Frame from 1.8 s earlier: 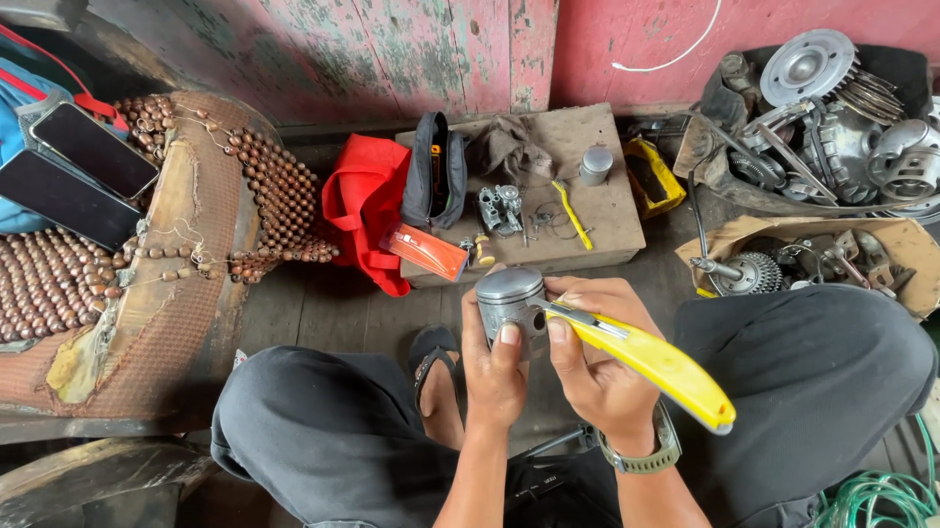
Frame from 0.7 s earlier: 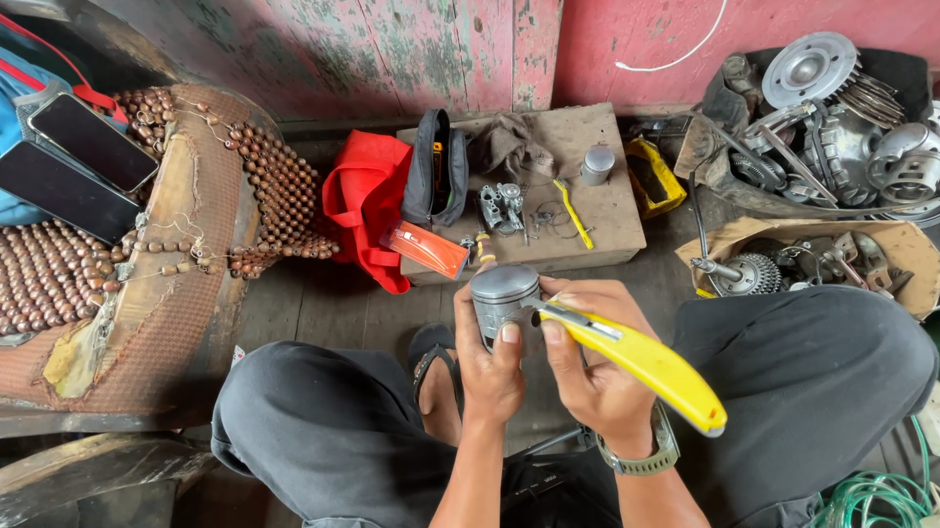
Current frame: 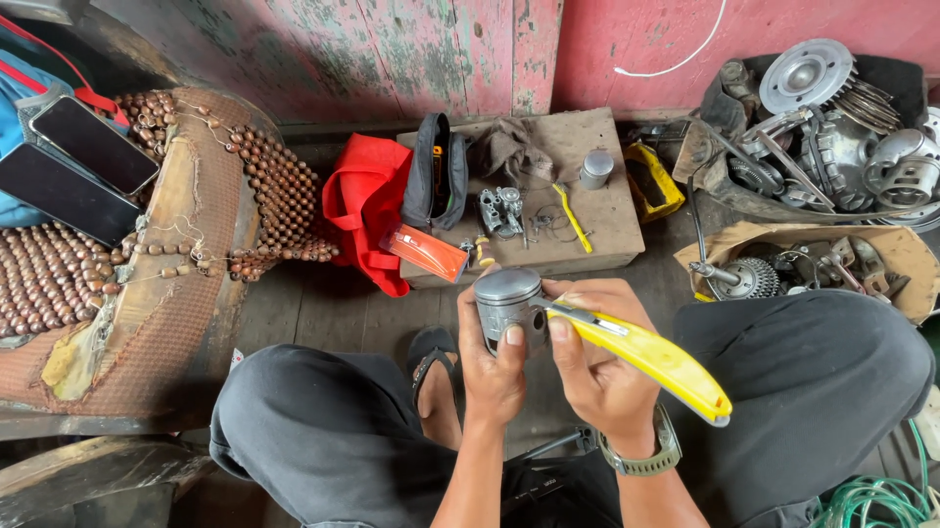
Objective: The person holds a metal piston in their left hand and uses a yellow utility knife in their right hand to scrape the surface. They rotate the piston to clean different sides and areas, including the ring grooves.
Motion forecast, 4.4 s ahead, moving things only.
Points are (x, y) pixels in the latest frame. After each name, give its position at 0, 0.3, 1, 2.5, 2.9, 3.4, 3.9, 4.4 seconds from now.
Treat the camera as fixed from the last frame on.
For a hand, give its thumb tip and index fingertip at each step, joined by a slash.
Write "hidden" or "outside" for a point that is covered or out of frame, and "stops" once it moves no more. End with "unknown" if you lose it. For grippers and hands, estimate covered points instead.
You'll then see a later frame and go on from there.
yellow utility knife: (643, 349) (643, 347) (633, 357) (631, 351) (627, 360) (630, 350) (624, 360) (644, 337)
left hand: (519, 332)/(495, 275) (541, 335)/(492, 277) stops
right hand: (553, 325)/(572, 298) (552, 324)/(573, 297) (540, 329)/(557, 306) (545, 325)/(563, 301) (539, 327)/(559, 303) (543, 323)/(563, 298) (536, 328)/(553, 305) (554, 322)/(569, 293)

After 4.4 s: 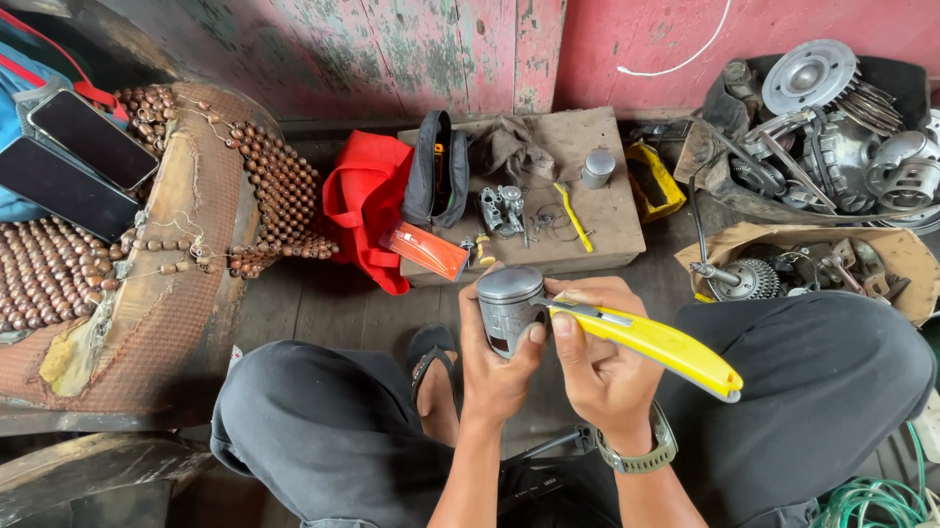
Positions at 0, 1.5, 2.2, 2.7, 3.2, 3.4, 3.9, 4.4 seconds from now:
yellow utility knife: (648, 337) (636, 355) (626, 363) (628, 360) (620, 367) (623, 370) (634, 357) (632, 358)
right hand: (557, 321)/(572, 293) (550, 322)/(569, 295) (540, 329)/(560, 301) (548, 324)/(566, 297) (540, 331)/(554, 304) (543, 329)/(557, 304) stops

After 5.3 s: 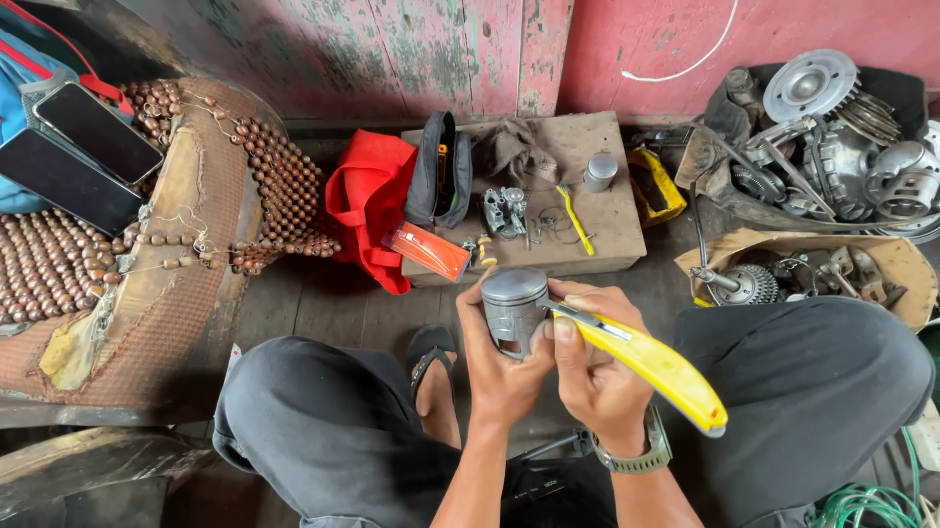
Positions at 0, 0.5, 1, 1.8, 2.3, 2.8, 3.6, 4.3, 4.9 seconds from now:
yellow utility knife: (643, 355) (637, 364) (624, 370) (625, 371) (642, 366) (651, 359) (655, 357) (644, 368) (653, 366)
right hand: (556, 326)/(575, 297) (548, 328)/(563, 305) (540, 335)/(554, 310) (538, 336)/(553, 309) (552, 330)/(571, 304) (559, 327)/(578, 300) (562, 327)/(582, 300) (550, 335)/(565, 310) (555, 334)/(570, 308)

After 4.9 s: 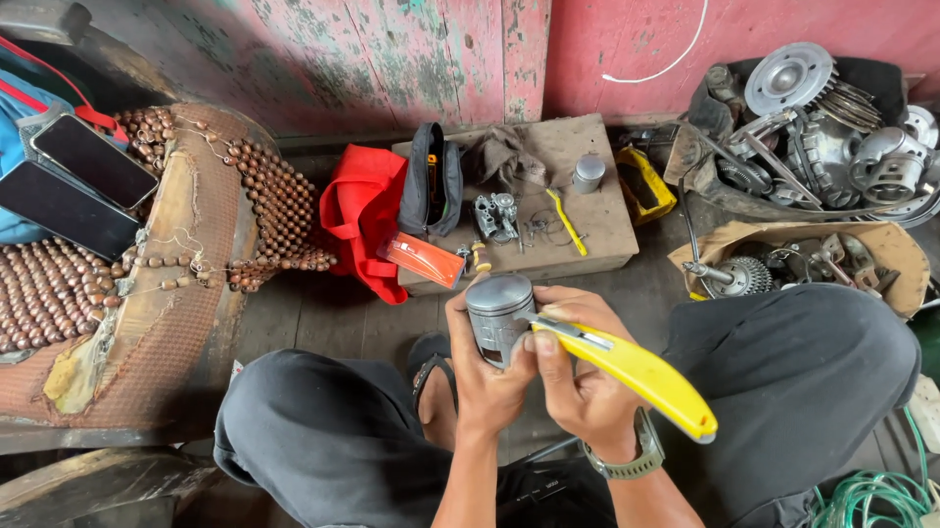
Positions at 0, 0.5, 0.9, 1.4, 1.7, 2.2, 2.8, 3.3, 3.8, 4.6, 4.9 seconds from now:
yellow utility knife: (632, 365) (630, 369) (632, 369) (634, 358) (628, 366) (629, 365) (644, 343) (637, 361) (627, 375) (622, 369) (681, 334)
left hand: (539, 342)/(485, 285) (536, 344)/(488, 284) (535, 347)/(489, 286) (534, 342)/(491, 283) (534, 342)/(489, 283) (534, 343)/(489, 285) (519, 343)/(496, 285) (529, 344)/(489, 284) (537, 347)/(488, 285) (533, 343)/(488, 285) (512, 351)/(514, 282)
right hand: (537, 337)/(550, 311) (534, 339)/(551, 313) (539, 339)/(556, 313) (542, 334)/(559, 305) (538, 337)/(555, 308) (538, 336)/(552, 308) (550, 328)/(561, 300) (538, 337)/(552, 311) (530, 343)/(546, 320) (530, 339)/(542, 315) (592, 326)/(591, 304)

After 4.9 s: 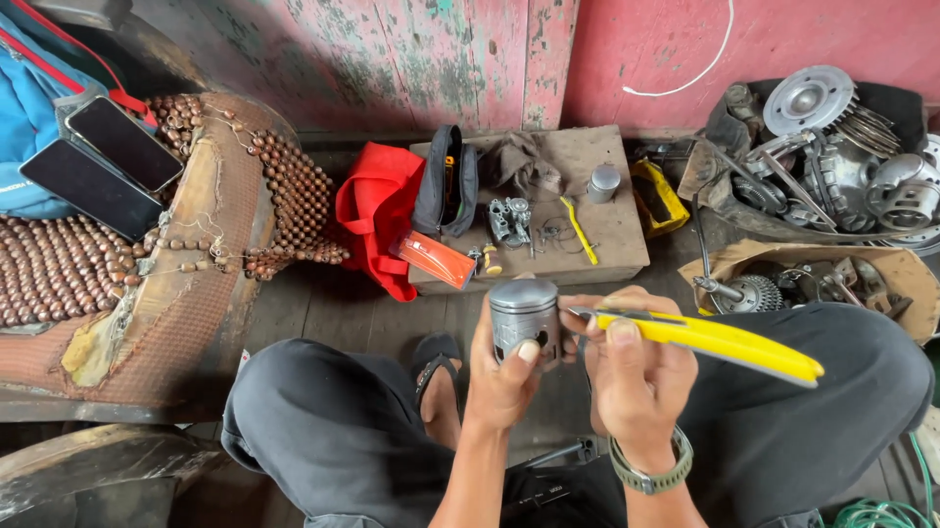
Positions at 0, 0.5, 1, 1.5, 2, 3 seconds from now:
grey metal piston: (524, 321) (534, 343) (523, 324) (522, 311) stops
yellow utility knife: (702, 336) (736, 382) (688, 359) (653, 364) (650, 363) (656, 349)
left hand: (531, 348)/(532, 282) (522, 369)/(556, 295) (532, 350)/(527, 280) (546, 337)/(518, 275) (546, 337)/(514, 276) (543, 336)/(510, 276)
right hand: (612, 326)/(612, 303) (629, 361)/(628, 329) (585, 341)/(595, 312) (558, 330)/(579, 305) stops

